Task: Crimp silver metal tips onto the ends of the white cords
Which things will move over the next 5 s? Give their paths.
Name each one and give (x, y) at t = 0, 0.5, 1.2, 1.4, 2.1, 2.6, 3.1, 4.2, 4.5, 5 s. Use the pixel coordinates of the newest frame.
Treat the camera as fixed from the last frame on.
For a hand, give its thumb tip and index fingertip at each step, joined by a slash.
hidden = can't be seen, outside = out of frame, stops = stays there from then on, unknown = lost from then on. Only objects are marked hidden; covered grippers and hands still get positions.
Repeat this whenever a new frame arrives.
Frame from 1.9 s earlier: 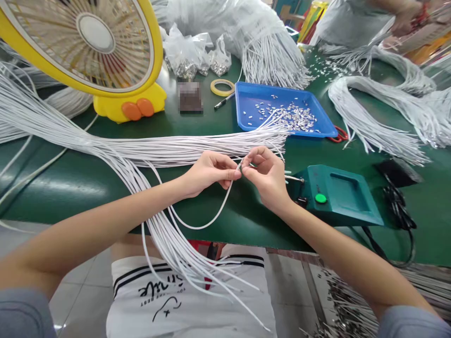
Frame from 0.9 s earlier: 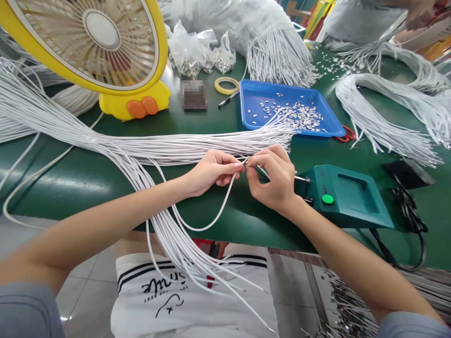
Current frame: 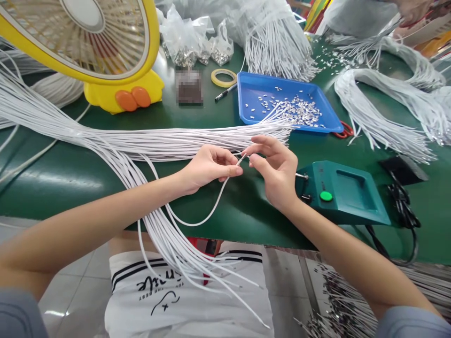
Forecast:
white cord: (196, 224) (196, 225) (199, 225) (199, 226) (196, 225) (193, 211) (193, 230) (192, 211) (190, 227) (205, 216)
left hand: (248, 178)/(237, 172) (250, 180)/(237, 175) (246, 164)/(240, 174) (245, 164)/(238, 176) (249, 174)/(237, 172) (226, 161)/(232, 166) (240, 159)/(235, 166) (227, 158)/(228, 166) (243, 170)/(247, 160) (266, 179)/(269, 168)
right hand: (249, 156)/(250, 141) (243, 159)/(254, 154) (252, 155)/(250, 145) (252, 156)/(246, 145) (242, 160)/(246, 152) (238, 168)/(250, 163) (248, 153)/(242, 144) (235, 164)/(238, 167) (263, 172)/(260, 172) (287, 178)/(289, 177)

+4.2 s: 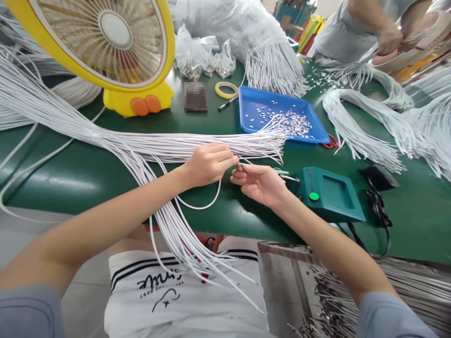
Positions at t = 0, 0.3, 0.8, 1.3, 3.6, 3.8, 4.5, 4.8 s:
white cord: (200, 207) (197, 222) (210, 214) (213, 210) (197, 201) (202, 203) outside (205, 335)
left hand: (232, 162)/(232, 169) (246, 173)/(248, 164) (264, 181)/(266, 172) (267, 182)/(266, 173) (301, 219)/(342, 248) (289, 219)/(334, 245) (284, 186)/(275, 199) (268, 175)/(263, 186)
right hand: (239, 167)/(241, 170) (263, 175)/(260, 175) (282, 181)/(283, 181) (283, 181)/(282, 188) (228, 174)/(220, 182) (227, 178)/(217, 181) stops

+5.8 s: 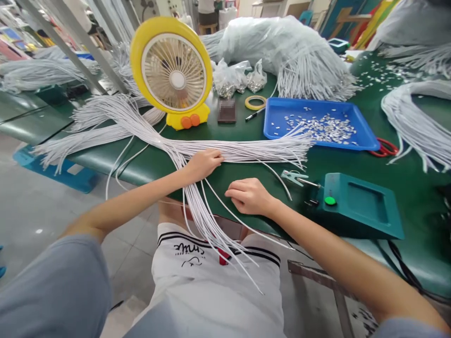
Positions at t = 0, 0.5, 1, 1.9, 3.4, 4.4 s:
white cord: hidden (228, 137) (242, 189) (220, 195) stops
left hand: (219, 160)/(222, 162) (214, 143)/(216, 137) (271, 183)/(267, 194) (259, 159)/(258, 159) (261, 157)/(257, 162) (262, 165)/(256, 166)
right hand: (233, 191)/(227, 196) (230, 198)/(229, 203) (233, 190)/(228, 194) (255, 154)/(255, 152) (267, 151)/(263, 149) (259, 157)/(269, 154)

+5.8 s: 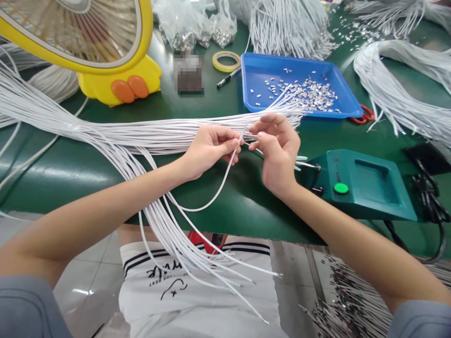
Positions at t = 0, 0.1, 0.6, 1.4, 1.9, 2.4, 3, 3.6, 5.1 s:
white cord: (196, 209) (197, 210) (197, 210) (196, 209) (195, 207) (196, 204) (198, 207) (196, 205) (189, 218)
left hand: (256, 141)/(243, 146) (257, 143)/(244, 147) (255, 146)/(246, 151) (257, 152)/(242, 154) (256, 153)/(240, 152) (257, 153)/(242, 151) (251, 141)/(246, 149) (256, 147)/(241, 149) (249, 142)/(245, 148)
right hand: (255, 131)/(259, 123) (250, 132)/(256, 120) (243, 136)/(250, 123) (255, 134)/(256, 114) (245, 133)/(254, 125) (245, 133)/(254, 124) (261, 129)/(252, 118) (247, 135)/(252, 122) (250, 131)/(243, 141)

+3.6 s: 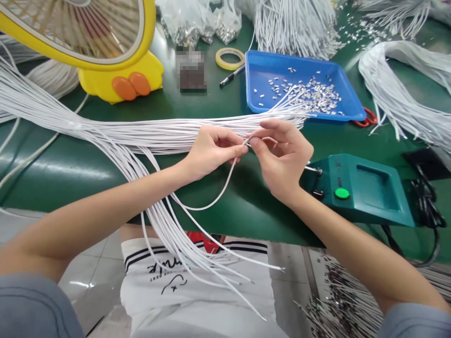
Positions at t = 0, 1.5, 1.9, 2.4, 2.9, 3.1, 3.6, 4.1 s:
white cord: (199, 208) (193, 219) (189, 198) (210, 208) (220, 198) stops
left hand: (260, 153)/(245, 153) (253, 149)/(249, 154) (235, 143)/(236, 149) (266, 172)/(276, 159) (277, 169)/(279, 158) stops
right hand: (251, 140)/(257, 128) (255, 136)/(247, 145) (242, 142)/(246, 149) (301, 175)/(303, 172) (302, 173)/(303, 177) (302, 172)/(304, 178) (300, 172)/(302, 177) (336, 156)/(321, 147)

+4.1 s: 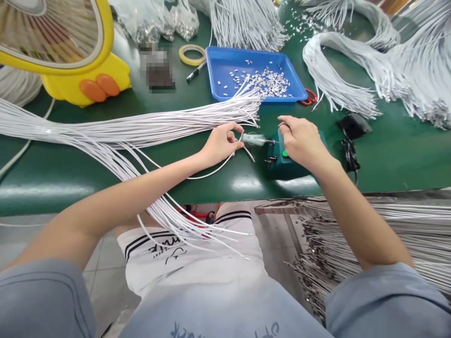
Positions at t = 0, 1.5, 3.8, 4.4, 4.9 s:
white cord: (201, 177) (181, 229) (198, 214) stops
white cord: hidden hidden (176, 185) (179, 195) (186, 195)
left hand: (242, 145)/(243, 136) (233, 180)/(227, 178) (243, 143)/(233, 154) (218, 138)/(216, 140) (216, 136)/(215, 144)
right hand: (281, 126)/(273, 122) (286, 121)/(277, 131) (220, 124)/(210, 127) (216, 122)/(212, 127) (218, 119)/(217, 128)

